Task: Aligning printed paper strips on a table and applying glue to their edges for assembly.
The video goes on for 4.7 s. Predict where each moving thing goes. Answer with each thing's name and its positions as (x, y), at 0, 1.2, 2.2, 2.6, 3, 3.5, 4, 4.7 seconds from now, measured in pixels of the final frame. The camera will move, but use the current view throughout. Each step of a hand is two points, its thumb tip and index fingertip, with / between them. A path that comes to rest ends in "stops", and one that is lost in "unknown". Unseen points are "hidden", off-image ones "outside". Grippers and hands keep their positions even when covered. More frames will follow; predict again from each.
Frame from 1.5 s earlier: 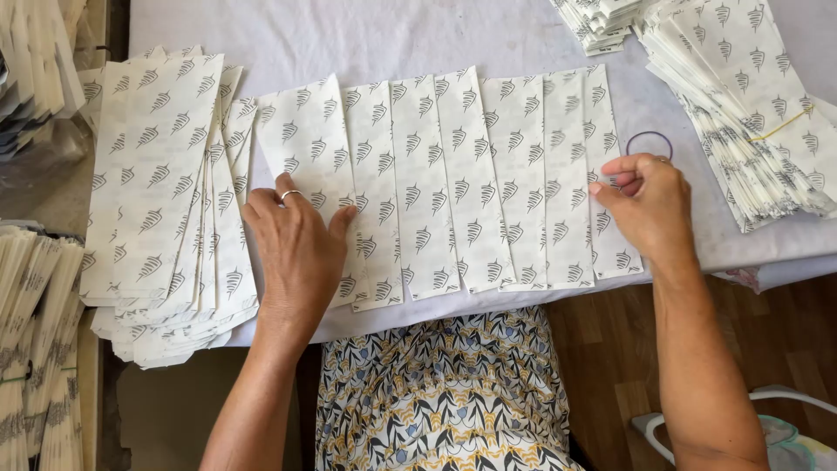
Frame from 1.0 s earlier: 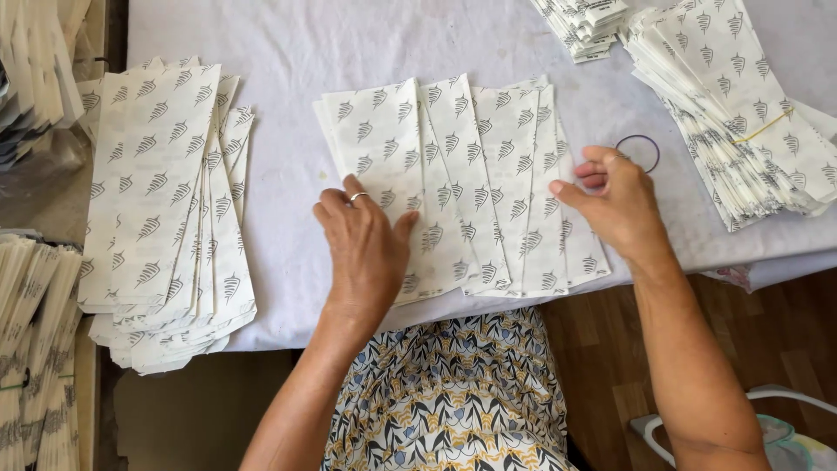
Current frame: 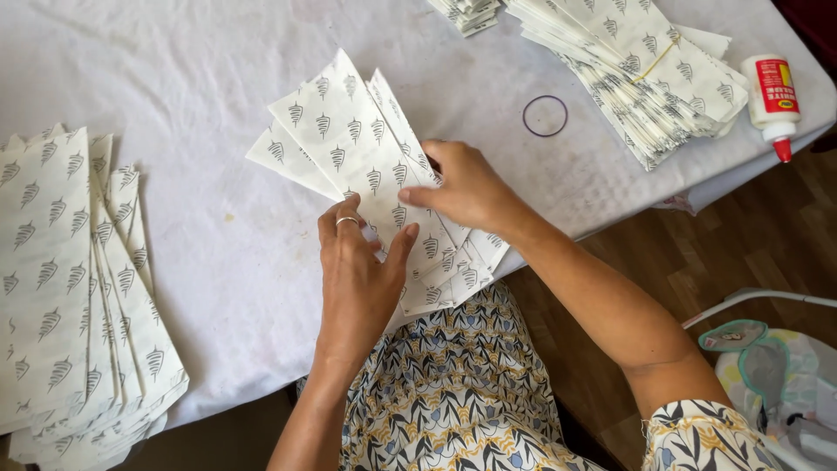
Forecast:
bunch of printed paper sleeves: (382, 190) (351, 192) (363, 174) (373, 164) (363, 166) (391, 226) (399, 219) (394, 219)
left hand: (413, 226)/(357, 204) (334, 203)/(333, 176) (355, 195)/(334, 168) (369, 189)/(345, 166) (373, 197)/(353, 183) (314, 248)/(256, 232) (331, 249)/(281, 236) (335, 258)/(285, 241)
right hand: (398, 196)/(408, 168) (446, 202)/(444, 204) (529, 173)/(521, 155) (451, 259)/(537, 167) (456, 215)/(511, 163) (510, 208)/(520, 166) (560, 166)/(545, 142) (551, 192)/(536, 159)

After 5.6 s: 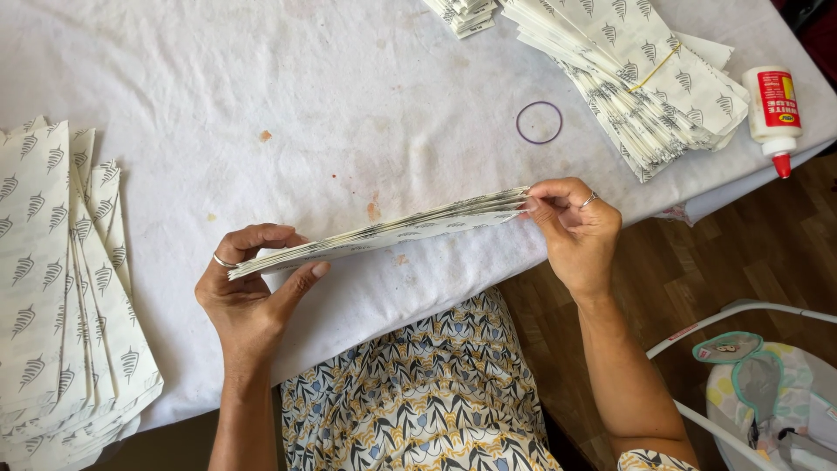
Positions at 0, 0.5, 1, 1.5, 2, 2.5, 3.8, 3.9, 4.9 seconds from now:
bunch of printed paper sleeves: (382, 232) (382, 235) (379, 230) (376, 325) outside hidden hidden hidden outside
left hand: (325, 264)/(282, 235) (323, 263)/(284, 238) (320, 256)/(288, 237) (305, 311)/(263, 256) (549, 470)/(498, 459) outside (467, 403)/(462, 396) (464, 394)/(455, 393) (87, 268)/outside
right hand: (529, 198)/(532, 193) (535, 191)/(537, 187) (509, 227)/(530, 161) (532, 265)/(546, 251) (534, 440)/(547, 424) (524, 440)/(511, 387) (477, 402)/(506, 396) (484, 403)/(486, 391) (700, 19)/(688, 7)

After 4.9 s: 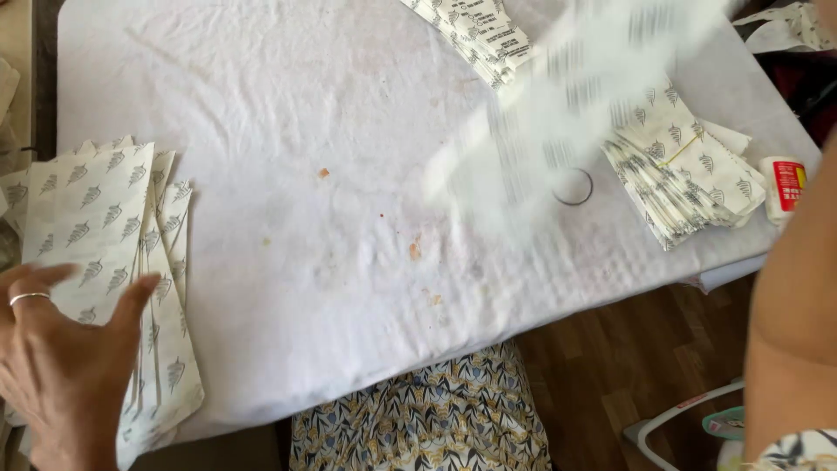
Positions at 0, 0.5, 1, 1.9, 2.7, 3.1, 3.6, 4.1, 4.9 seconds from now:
bunch of printed paper sleeves: (575, 105) (467, 21) (521, 51) stops
loose pile of printed paper sleeves: (111, 288) (105, 278) (142, 275) (211, 290) stops
leaf-print paper sleeve: (81, 255) (96, 253) (194, 244) (414, 207) (461, 217) stops
left hand: (152, 284)/(66, 279) (147, 296)/(95, 278) (207, 320)/(221, 316) (440, 260)/(409, 250) (487, 337)/(484, 322) (489, 337)/(485, 320) (484, 318)/(482, 323) (472, 321)/(482, 313) (465, 325)/(471, 288)
right hand: (730, 136)/(721, 127) (518, 65)/(510, 60) (463, 222)/(457, 211) (428, 289)/(432, 263) (508, 285)/(508, 288) (497, 333)/(502, 319) (498, 314)/(507, 317) (508, 312)/(513, 292) (488, 303)/(500, 281)

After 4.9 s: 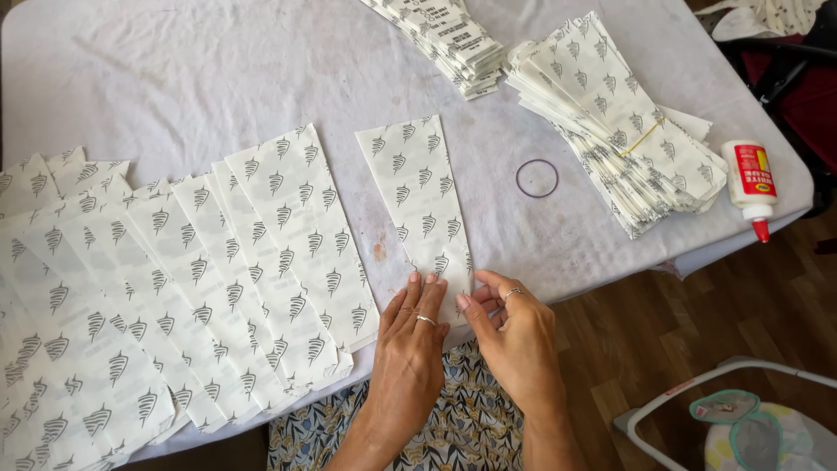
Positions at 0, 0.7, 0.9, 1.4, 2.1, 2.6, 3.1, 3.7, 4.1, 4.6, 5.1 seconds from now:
leaf-print paper sleeve: (422, 216) (460, 207) (515, 193) (521, 190) stops
leaf-print paper sleeve: (307, 239) (307, 239) (307, 239) (309, 234) (423, 219) (432, 218) (436, 218) (435, 222) (453, 213) (465, 214) (466, 212)
left hand: (438, 322)/(441, 285) (391, 336)/(416, 299) (354, 310)/(285, 285) (353, 311)/(297, 275) (429, 298)/(418, 271) (461, 330)/(460, 318) (458, 313)/(455, 313) (441, 319)/(458, 291) (464, 321)/(480, 291) (471, 330)/(498, 288) (473, 329)/(497, 289)
right hand: (461, 299)/(473, 276) (496, 272)/(507, 259) (556, 255)/(569, 251) (554, 254)/(572, 243) (465, 284)/(471, 267) (472, 328)/(472, 311) (472, 307)/(482, 304) (480, 298)/(488, 287) (507, 284)/(511, 287) (504, 283)/(505, 282) (511, 307)/(506, 283)

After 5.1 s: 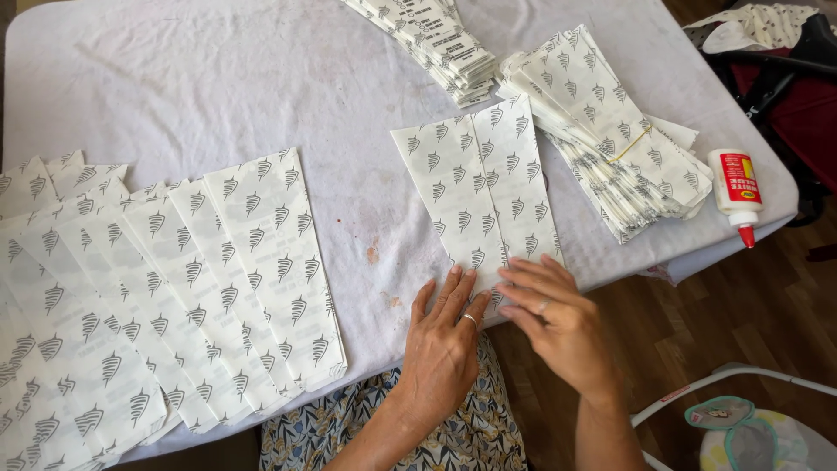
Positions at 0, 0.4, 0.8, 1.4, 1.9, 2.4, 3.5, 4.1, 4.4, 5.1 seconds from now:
leaf-print paper sleeve: (277, 266) (277, 266) (277, 266) (278, 250) (310, 242) (379, 222) (373, 235) stops
leaf-print paper sleeve: hidden hidden hidden hidden (351, 255) (426, 237) (425, 223) stops
left hand: (462, 331)/(486, 292) (498, 311)/(493, 293) (500, 312)/(494, 292) (326, 302)/(241, 279) (322, 291)/(302, 264) (367, 287)/(359, 269) (437, 325)/(437, 318) (437, 312)/(439, 309) (428, 324)/(431, 307) (430, 347)/(401, 292)
right hand: (499, 310)/(494, 286) (544, 300)/(541, 283) (526, 305)/(531, 270) (453, 306)/(455, 286) (402, 324)/(400, 282) (446, 274)/(448, 248) (460, 318)/(459, 312) (456, 307)/(462, 308) (458, 304)/(459, 305) (445, 329)/(435, 309)

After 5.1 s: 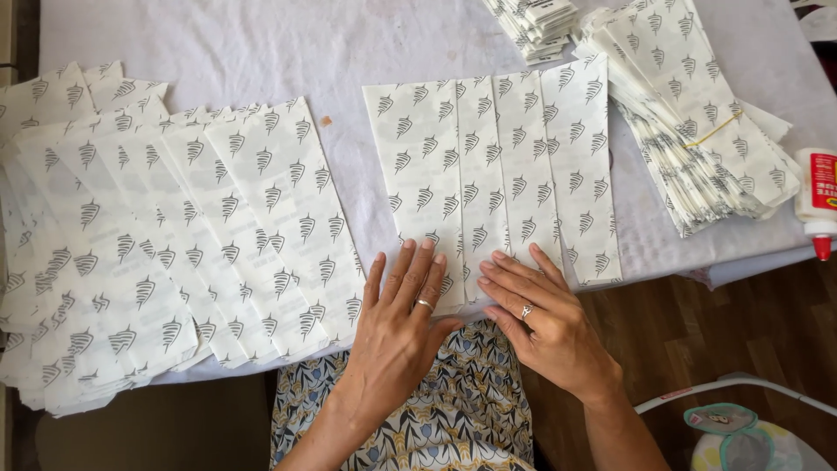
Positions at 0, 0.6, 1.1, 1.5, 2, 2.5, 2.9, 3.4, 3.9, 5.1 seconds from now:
leaf-print paper sleeve: (290, 218) (290, 218) (290, 218) (298, 217) (343, 204) (344, 209) (343, 212) (336, 212) (347, 209) (358, 203)
leaf-print paper sleeve: hidden hidden hidden hidden (242, 227) (242, 227) (242, 227) (242, 227) (242, 227) (278, 209)
left hand: (464, 320)/(444, 260) (432, 317)/(434, 313) (422, 299)/(431, 298) (346, 290)/(333, 247) (396, 271)/(383, 232) (390, 275)/(383, 234) (382, 315)/(376, 297) (365, 333)/(365, 327) (373, 319)/(376, 316) (298, 297)/(296, 258)
right hand: (485, 305)/(478, 282) (452, 313)/(456, 310) (452, 298)/(455, 302) (464, 297)/(440, 286) (458, 302)/(433, 289) (454, 306)/(433, 302) (440, 312)/(417, 306) (388, 325)/(387, 321) (395, 309)/(392, 308) (383, 320)/(362, 301)

